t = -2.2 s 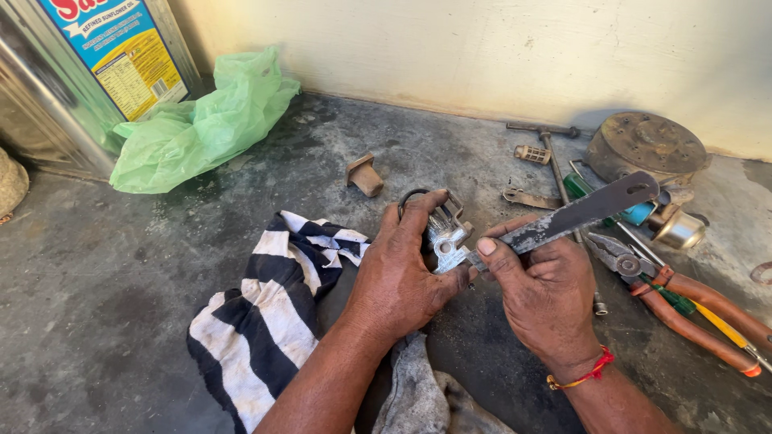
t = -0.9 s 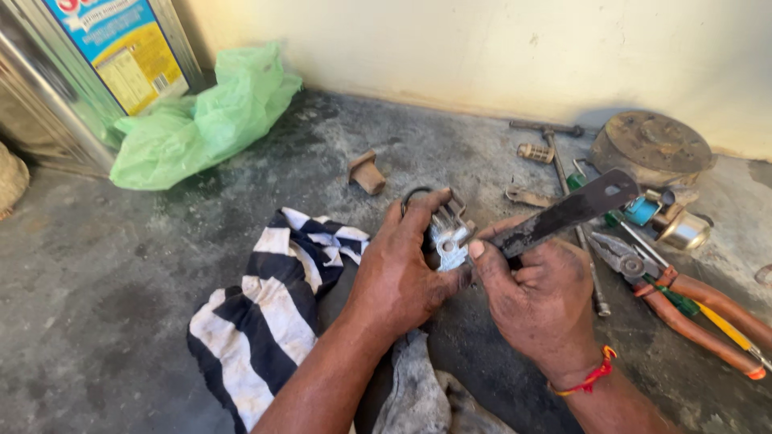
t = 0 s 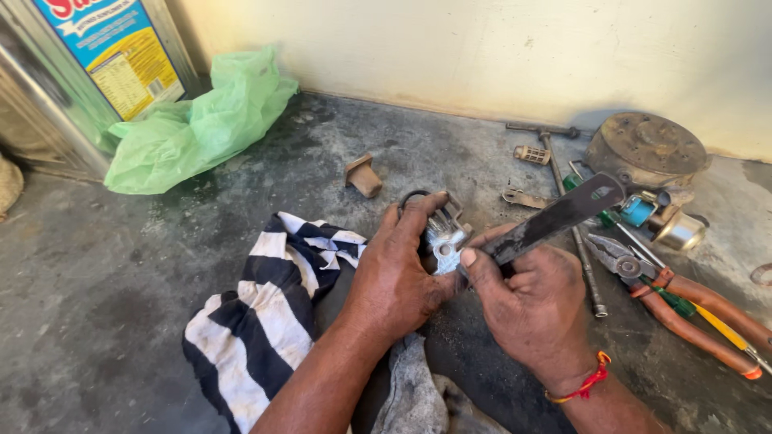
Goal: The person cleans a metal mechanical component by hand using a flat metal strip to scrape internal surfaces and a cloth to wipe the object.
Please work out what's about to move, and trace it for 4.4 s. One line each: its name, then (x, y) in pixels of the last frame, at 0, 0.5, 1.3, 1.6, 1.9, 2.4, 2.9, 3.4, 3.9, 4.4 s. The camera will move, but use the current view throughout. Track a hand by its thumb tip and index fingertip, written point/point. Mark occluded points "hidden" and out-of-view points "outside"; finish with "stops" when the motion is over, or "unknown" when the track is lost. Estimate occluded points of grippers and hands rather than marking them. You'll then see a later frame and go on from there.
flat metal strip: (543, 224) (542, 225) (549, 225) (587, 221) (559, 220) (553, 220) (548, 218) (581, 228) (558, 229) (515, 251)
left hand: (462, 275)/(440, 186) (458, 279)/(440, 190) (444, 289)/(434, 190) (448, 292)/(439, 194) (458, 300)/(437, 201) (460, 298)/(440, 199) (452, 297)/(438, 202) (453, 296)/(441, 199) (459, 296)/(442, 198) (450, 293)/(448, 194)
right hand: (469, 255)/(473, 249) (468, 249)/(474, 242) (465, 247)/(469, 245) (498, 227)/(507, 225) (492, 237)/(496, 224) (492, 228)/(486, 221) (488, 227)/(488, 222) (521, 225)/(516, 219) (493, 246)/(496, 244) (464, 265)/(470, 257)

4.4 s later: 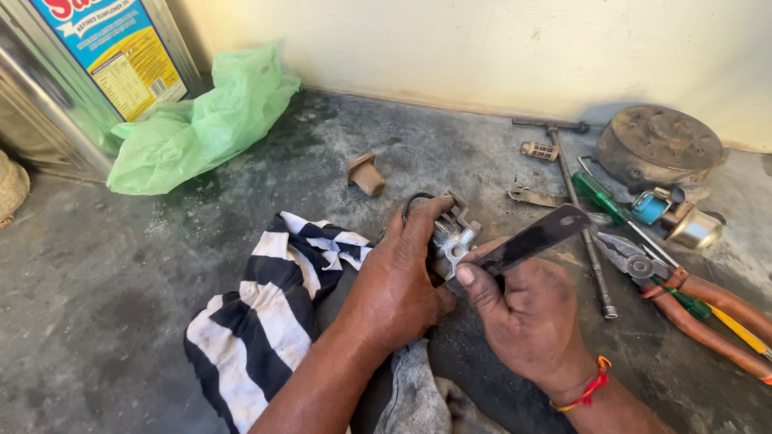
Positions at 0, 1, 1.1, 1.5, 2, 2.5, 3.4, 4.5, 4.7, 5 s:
metal mechanical component: (449, 237) (448, 232) (447, 238) (449, 234) (425, 213) (376, 182) (349, 205) (453, 278) (424, 266) (451, 314)
flat metal strip: (519, 248) (526, 236) (517, 242) (544, 225) (567, 196) (499, 228) (511, 239) stops
grey rag: (423, 400) (423, 400) (423, 400) (423, 400) (423, 400) (423, 400) (465, 383) (492, 276) (441, 275) (509, 383)
left hand: (452, 292)/(449, 190) (454, 291)/(445, 193) (451, 287)/(444, 192) (451, 287)/(443, 190) (453, 268)/(410, 179) (417, 228)/(354, 142) (397, 259)/(328, 151) (486, 336)/(440, 227) (484, 315)/(458, 232) (495, 403)/(472, 284)
right hand: (465, 263)/(472, 255) (474, 252)/(476, 250) (471, 259)/(476, 255) (479, 246)/(479, 236) (537, 211)/(535, 238) (521, 244)/(546, 240) (458, 362)/(444, 327) (550, 302)/(529, 254) (492, 334)/(463, 270) outside/(578, 375)

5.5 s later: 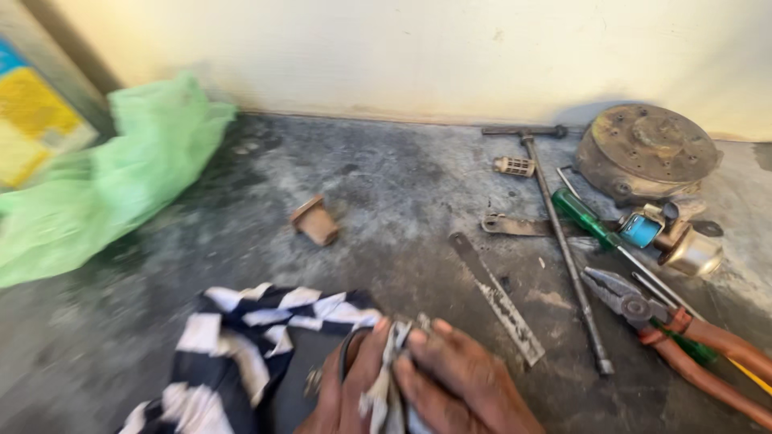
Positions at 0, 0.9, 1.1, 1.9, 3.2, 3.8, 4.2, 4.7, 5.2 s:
metal mechanical component: (357, 356) (380, 300) (394, 250) (404, 261) (382, 279) (401, 243) (388, 269) (400, 255) (398, 252)
grey rag: (396, 380) (458, 273) (435, 283) (445, 274) (387, 246) (405, 305) (392, 248) (471, 227) (397, 239)
left hand: (388, 384)/(378, 326) (404, 337)/(362, 262) (416, 294)/(387, 218) (414, 215)/(403, 219) (385, 204)/(388, 188) (382, 202)/(388, 191) (383, 198)/(378, 195) (405, 216)/(398, 225) (389, 214)/(386, 219)
right hand: (406, 382)/(411, 337) (461, 252)/(465, 239) (447, 261)/(455, 245) (450, 253)/(447, 225) (405, 276)/(396, 224) (427, 326)/(396, 290) (391, 274)/(399, 236) (490, 213)/(483, 204) (414, 299)/(404, 242)

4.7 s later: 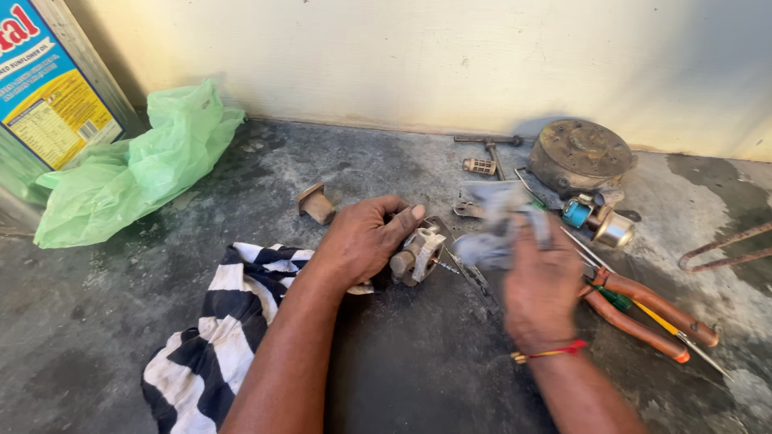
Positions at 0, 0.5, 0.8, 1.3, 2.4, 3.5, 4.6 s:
grey rag: (495, 225) (420, 233) (423, 251) (445, 276) (426, 191) stops
left hand: (427, 210)/(412, 219) (408, 207)/(400, 213) (406, 200)/(396, 219) (397, 201)/(390, 219) (410, 220)/(398, 229) (423, 222)/(407, 221) (419, 218)/(397, 222)
right hand: (516, 213)/(508, 203) (434, 297)/(431, 235) (425, 321)/(425, 263) (460, 288)/(458, 273) (469, 242)/(485, 218) (468, 297)/(493, 291) (510, 315)/(520, 297)

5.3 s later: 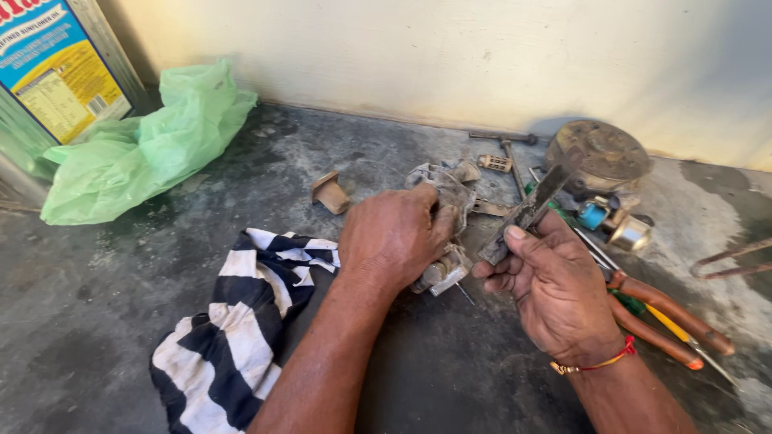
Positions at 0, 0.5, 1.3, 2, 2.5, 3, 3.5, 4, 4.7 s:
flat metal strip: (525, 215) (540, 210) (524, 198) (518, 195) (490, 205) (518, 201) (525, 203) (522, 208) (518, 200)
left hand: (457, 211)/(429, 216) (459, 211)/(435, 226) (465, 213)/(443, 229) (466, 215)/(444, 229) (466, 212)/(447, 225) (464, 214)/(439, 227) (463, 214)/(437, 232) stops
right hand: (517, 233)/(514, 227) (504, 248)/(494, 235) (480, 254)/(471, 252) (478, 256)/(468, 253) (470, 268)/(470, 261) (479, 255)/(468, 256) (487, 255)/(474, 251) (485, 255)/(473, 254) (473, 264)/(473, 261)

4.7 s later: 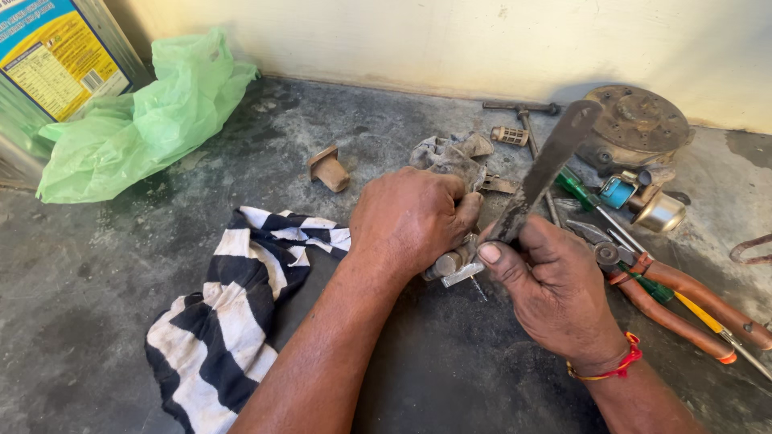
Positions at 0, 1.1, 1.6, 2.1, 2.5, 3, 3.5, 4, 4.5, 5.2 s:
metal mechanical component: (454, 253) (447, 214) (453, 218) (450, 221) (449, 225) stops
flat metal strip: (538, 181) (531, 190) (552, 187) (544, 182) (530, 186) (540, 189) (541, 191) (533, 193) (536, 200) (536, 204)
left hand: (481, 202)/(452, 217) (459, 168)/(439, 163) (464, 181)/(447, 162) (468, 166)/(460, 183) (475, 167)/(462, 186) (463, 162)/(453, 182) (459, 158)/(452, 180) stops
right hand: (484, 252)/(485, 249) (495, 234)/(488, 219) (494, 234)/(501, 207) (496, 234)/(492, 216) (485, 243)/(478, 229) (490, 245)/(485, 227) (482, 244)/(474, 237) (481, 246)/(472, 243) (481, 249)/(472, 242) (482, 253)/(475, 243)

